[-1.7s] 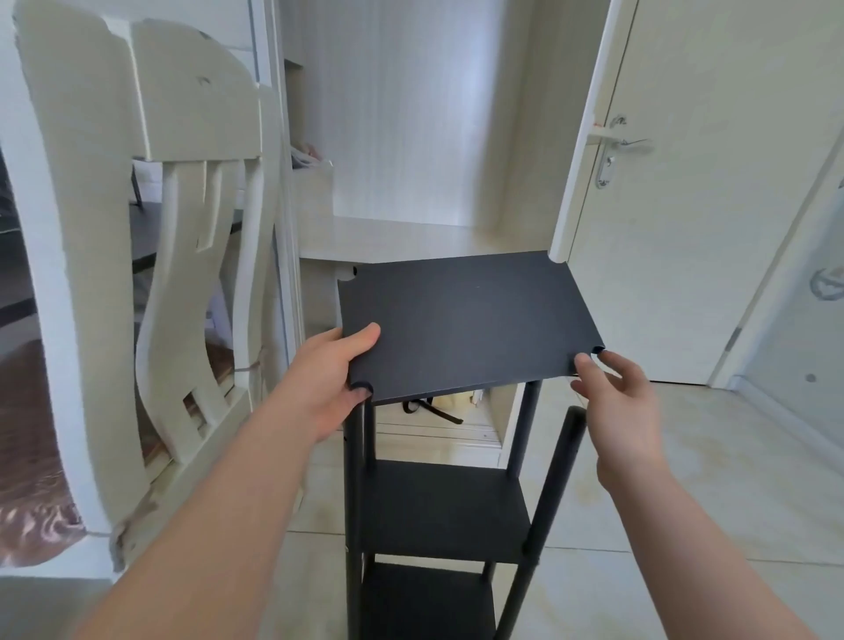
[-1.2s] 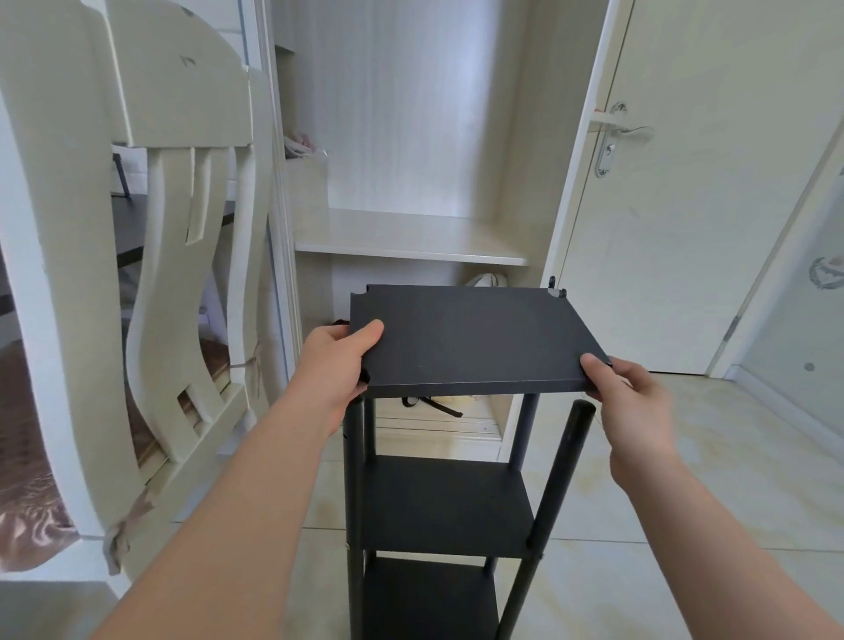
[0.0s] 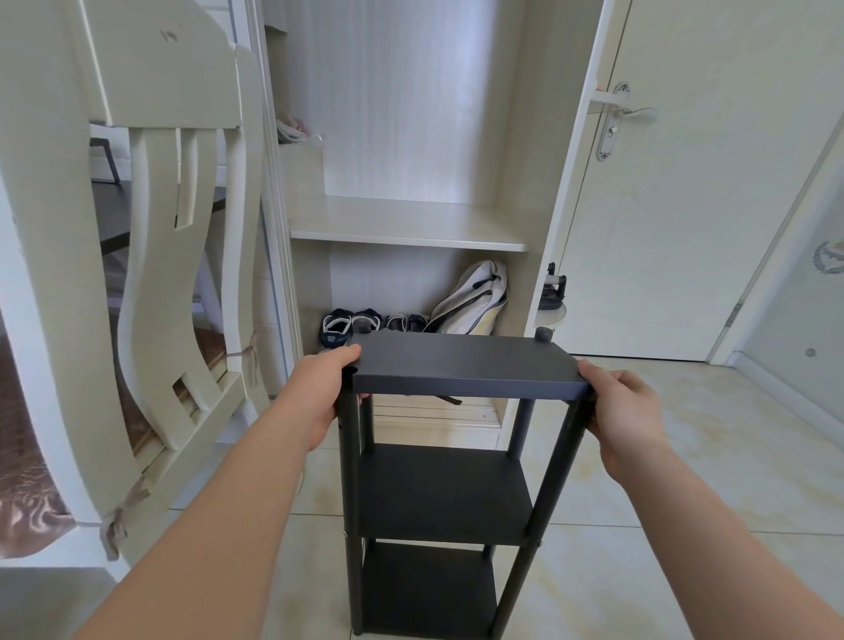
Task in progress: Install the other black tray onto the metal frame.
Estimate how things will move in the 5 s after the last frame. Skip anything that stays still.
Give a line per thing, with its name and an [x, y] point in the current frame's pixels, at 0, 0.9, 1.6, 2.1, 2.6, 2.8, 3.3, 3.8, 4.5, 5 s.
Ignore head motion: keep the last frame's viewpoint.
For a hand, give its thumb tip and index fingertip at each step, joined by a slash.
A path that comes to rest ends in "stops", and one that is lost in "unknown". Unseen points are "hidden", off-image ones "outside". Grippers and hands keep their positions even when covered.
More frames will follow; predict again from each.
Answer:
black tray: [464, 363] [466, 353] [464, 364] [466, 371] [465, 378] [466, 378] [464, 379] [464, 381] [512, 390] [509, 409]
black metal shelf frame: [443, 495] [443, 495] [443, 495] [443, 495] [443, 495] [443, 495] [443, 495] [443, 495] [481, 523] [481, 526]
left hand: [359, 349]/[359, 360] [363, 340]/[365, 353] [370, 349]/[373, 359] [369, 367]/[373, 373] [369, 368]/[376, 372] [371, 366]/[375, 377] [374, 370]/[376, 377] [370, 365]/[377, 375] [470, 412]/[466, 410] [468, 431]/[459, 427]
right hand: [579, 362]/[590, 382] [576, 362]/[584, 378] [574, 371]/[579, 388] [574, 380]/[583, 397] [573, 392]/[578, 398] [574, 391]/[573, 396] [574, 396]/[575, 403] [587, 386]/[579, 399] [503, 403]/[514, 412] [512, 431]/[516, 435]

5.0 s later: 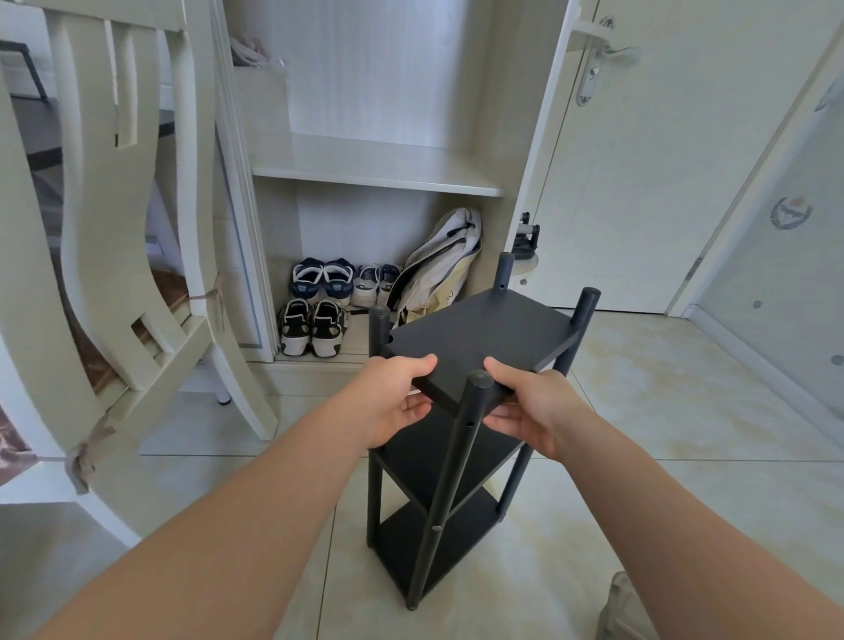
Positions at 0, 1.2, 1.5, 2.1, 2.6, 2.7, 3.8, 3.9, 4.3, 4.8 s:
black tray: [477, 342] [459, 330] [447, 340] [448, 344] [450, 339] [450, 340] [447, 341] [448, 341] [469, 333] [550, 379]
black metal shelf frame: [448, 451] [445, 428] [437, 436] [435, 440] [437, 441] [437, 442] [434, 443] [435, 444] [446, 435] [468, 447]
left hand: [437, 362]/[429, 360] [416, 341]/[411, 358] [381, 343]/[376, 363] [353, 332]/[367, 346] [351, 331]/[366, 345] [353, 332]/[367, 345] [335, 428]/[371, 400] [354, 464]/[376, 433] [403, 401]/[391, 424] [537, 398]/[523, 413]
right hand: [479, 362]/[483, 367] [505, 354]/[513, 367] [549, 322]/[582, 330] [568, 349]/[553, 357] [563, 352]/[556, 352] [568, 343]/[558, 349] [567, 326]/[556, 339] [558, 341]/[565, 327] [611, 360]/[612, 328] [628, 437]/[625, 443]

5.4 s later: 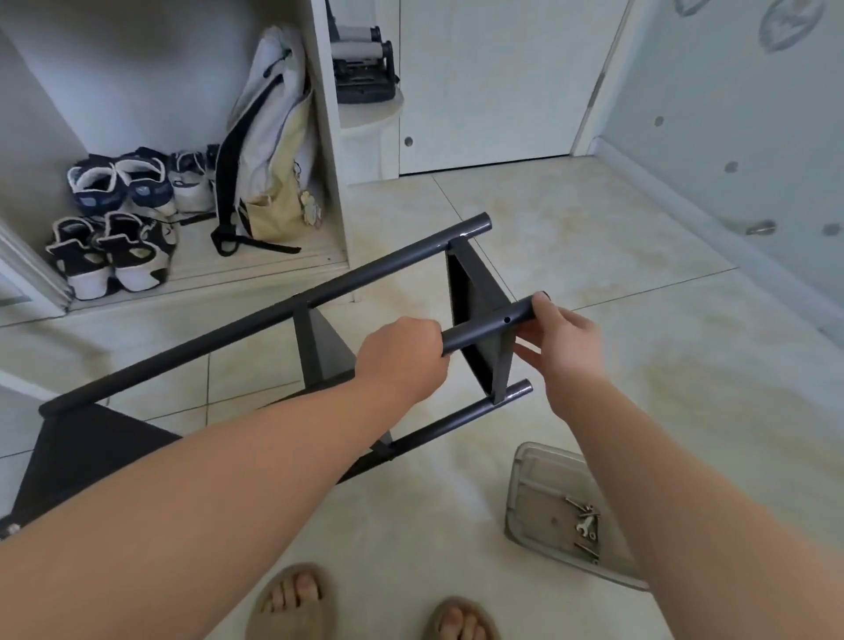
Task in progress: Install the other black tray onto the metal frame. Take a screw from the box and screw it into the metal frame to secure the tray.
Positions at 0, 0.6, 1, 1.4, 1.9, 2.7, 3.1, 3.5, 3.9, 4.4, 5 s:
black tray: [480, 317] [493, 374] [419, 381] [398, 374] [396, 364] [398, 378] [398, 378] [398, 378] [400, 371] stops
black metal shelf frame: [316, 376] [314, 410] [243, 415] [233, 413] [233, 420] [336, 405] [336, 405] [336, 405] [225, 417] [232, 404] [229, 398]
silver screw: hidden hidden hidden hidden hidden [571, 501] hidden hidden hidden [432, 400] [422, 397]
left hand: [442, 344]/[427, 350] [432, 394]/[440, 401] [357, 403]/[359, 407] [367, 402]/[349, 400] [404, 420]/[394, 390] [519, 507]/[509, 506] [518, 507]/[504, 517] [503, 493]/[494, 492] [391, 409]/[396, 417] [389, 363]/[378, 387] [412, 375]/[404, 394]
right hand: [533, 301]/[519, 317] [549, 374]/[540, 376] [461, 383]/[453, 386] [438, 376]/[434, 375] [491, 405]/[486, 407] [577, 501]/[566, 491] [586, 509]/[576, 498] [562, 480]/[559, 478] [468, 420]/[473, 422] [440, 410]/[434, 409] [426, 408]/[418, 410]

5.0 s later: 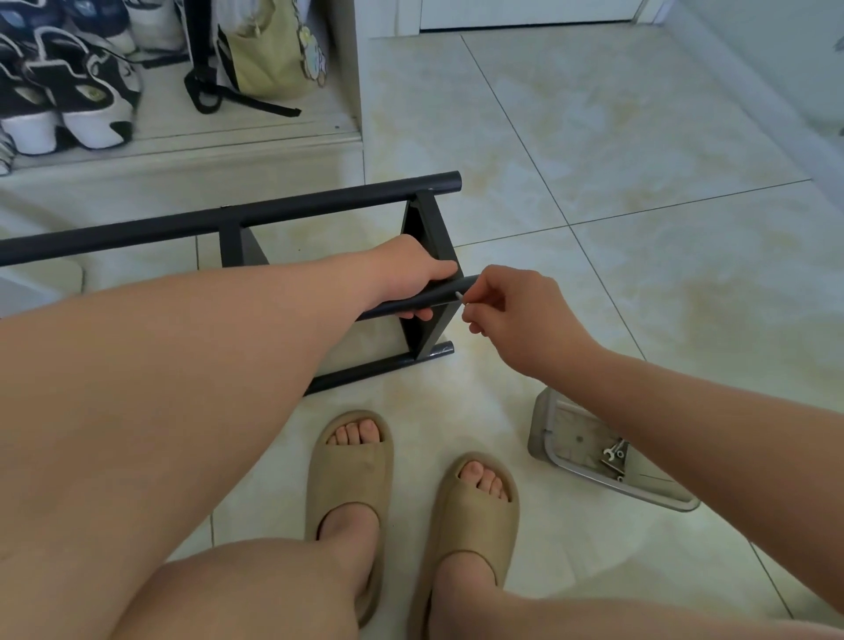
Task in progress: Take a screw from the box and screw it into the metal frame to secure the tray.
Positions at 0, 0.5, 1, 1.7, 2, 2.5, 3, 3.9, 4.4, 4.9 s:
black metal shelf frame: [224, 284] [228, 287] [230, 289] [232, 290] [232, 291] [233, 291] [234, 291] [243, 289] stops
left hand: [454, 268]/[440, 291] [449, 268]/[441, 290] [450, 266]/[440, 293] [449, 263]/[442, 291] [450, 263]/[442, 290] [450, 265]/[444, 292] [452, 264]/[441, 285] [555, 426]/[534, 398] [555, 419]/[547, 422] [554, 418]/[547, 420]
right hand: [474, 307]/[469, 308] [472, 299]/[464, 301] [465, 300]/[466, 297] [467, 305]/[465, 304] [470, 302]/[469, 301] [471, 305]/[466, 306] [466, 293]/[473, 293] [637, 431]/[621, 424] [635, 463]/[626, 464] [626, 467]/[622, 471]

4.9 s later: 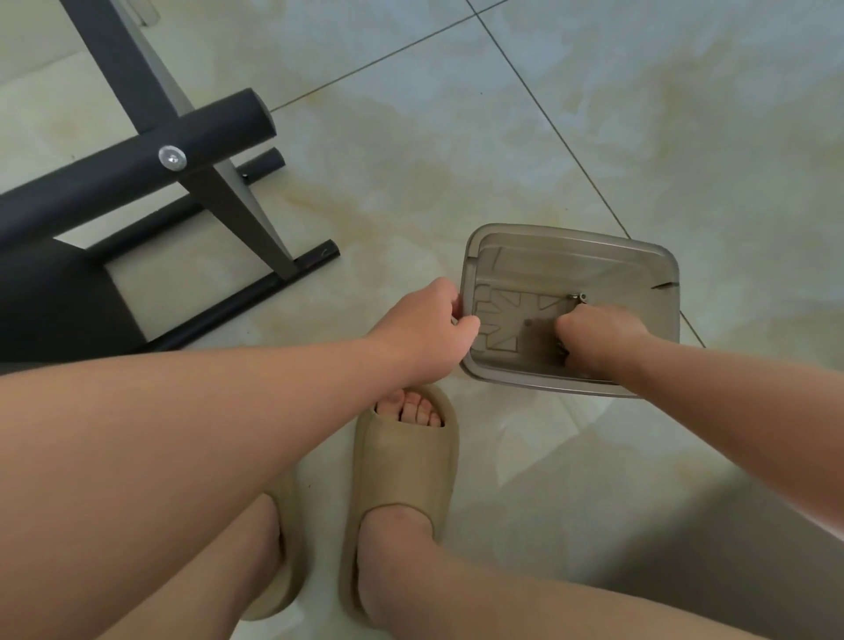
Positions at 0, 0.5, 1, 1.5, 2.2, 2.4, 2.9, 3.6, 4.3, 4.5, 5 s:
black tray: [171, 145] [171, 145] [171, 145] [167, 138] [260, 279] [293, 367] [311, 474] [321, 445] [328, 433] stops
black metal shelf frame: [59, 244] [59, 244] [59, 244] [75, 254] [98, 302] [114, 317] [114, 332] [101, 344] [92, 336] stops
small metal nut: hidden [533, 301] outside hidden hidden hidden hidden hidden hidden hidden hidden
left hand: [471, 313]/[460, 320] [424, 282]/[422, 303] outside/[95, 95] outside [86, 429]/[105, 414] [104, 549]/[128, 529] outside [251, 513]/[283, 513] [301, 506]/[312, 513] [306, 525]/[325, 522] [306, 540]/[326, 538]
right hand: [582, 342]/[578, 348] [530, 292]/[529, 299] outside [141, 144]/[214, 89] [258, 369]/[314, 341] [283, 513]/[346, 468] outside/[268, 417] outside/[252, 367] outside/[264, 358] stops

